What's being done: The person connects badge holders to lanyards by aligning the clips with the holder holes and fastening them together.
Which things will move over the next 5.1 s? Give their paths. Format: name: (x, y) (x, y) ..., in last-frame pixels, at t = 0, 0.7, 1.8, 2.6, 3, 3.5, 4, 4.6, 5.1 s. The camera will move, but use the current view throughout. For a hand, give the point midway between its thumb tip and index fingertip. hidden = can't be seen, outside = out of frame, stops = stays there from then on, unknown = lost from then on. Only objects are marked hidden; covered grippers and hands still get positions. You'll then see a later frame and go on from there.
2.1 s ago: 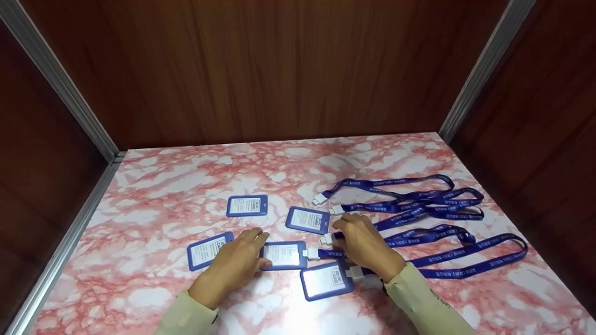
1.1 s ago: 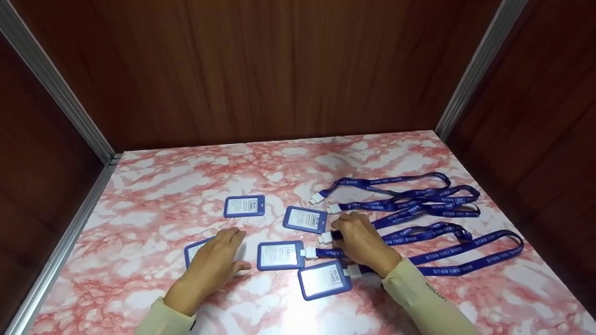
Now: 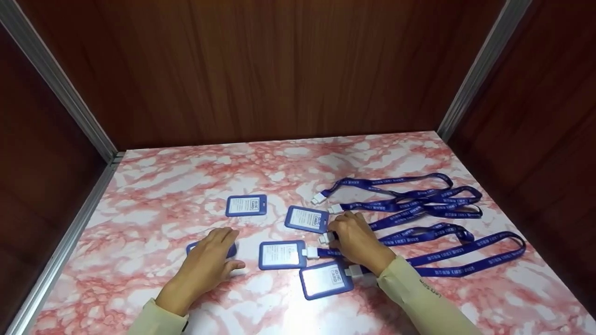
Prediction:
blue lanyard with white clip: (408, 216) (407, 216) (405, 219) (400, 220) (398, 220) (396, 220) (393, 221) (390, 221) (387, 222)
right hand: (334, 236) (332, 234) (331, 236) (319, 235) (317, 235) (315, 236) (314, 234) (312, 232) (307, 230)

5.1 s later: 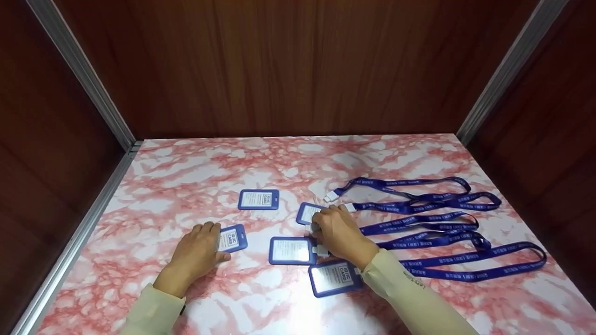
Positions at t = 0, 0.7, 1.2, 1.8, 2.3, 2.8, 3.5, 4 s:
blue lanyard with white clip: (400, 224) (396, 225) (394, 224) (392, 224) (392, 224) (389, 225) (384, 225) (380, 224)
left hand: (229, 236) (230, 238) (232, 238) (235, 238) (238, 235) stops
right hand: (319, 228) (315, 228) (310, 228) (308, 228) (308, 227) (305, 227) (301, 225) (297, 225)

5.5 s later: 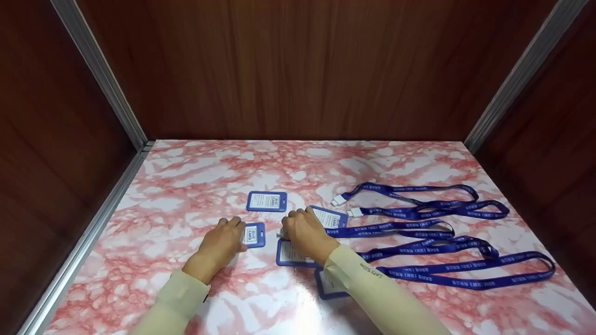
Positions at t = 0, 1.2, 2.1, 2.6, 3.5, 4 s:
blue lanyard with white clip: (372, 229) (362, 230) (355, 229) stops
right hand: (293, 227) (283, 229) (276, 228) (275, 229) (279, 230) (284, 228)

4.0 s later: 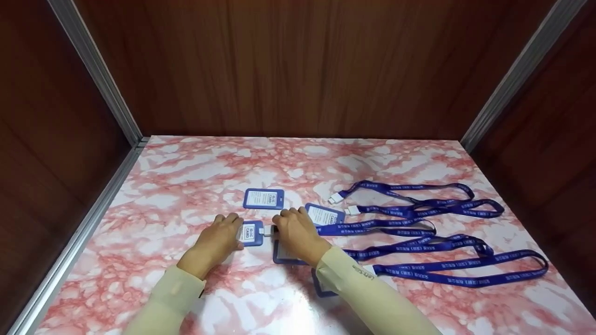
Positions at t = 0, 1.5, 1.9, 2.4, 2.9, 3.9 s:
left hand: (248, 231) (288, 222) (290, 224) (294, 223) (296, 222) (289, 226)
right hand: (282, 226) (315, 219) (327, 217) (340, 214) (351, 209) (360, 204)

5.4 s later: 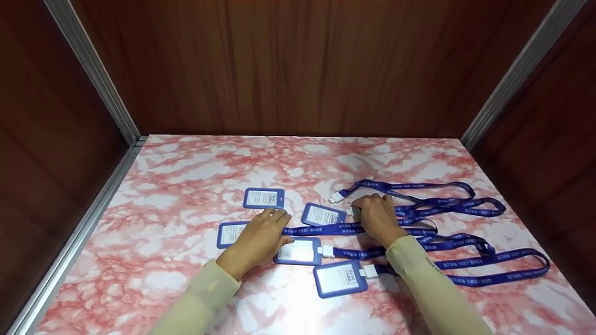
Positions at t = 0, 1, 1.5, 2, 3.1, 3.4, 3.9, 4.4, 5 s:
left hand: (297, 224) (311, 214) (315, 209) (320, 209) (315, 214) stops

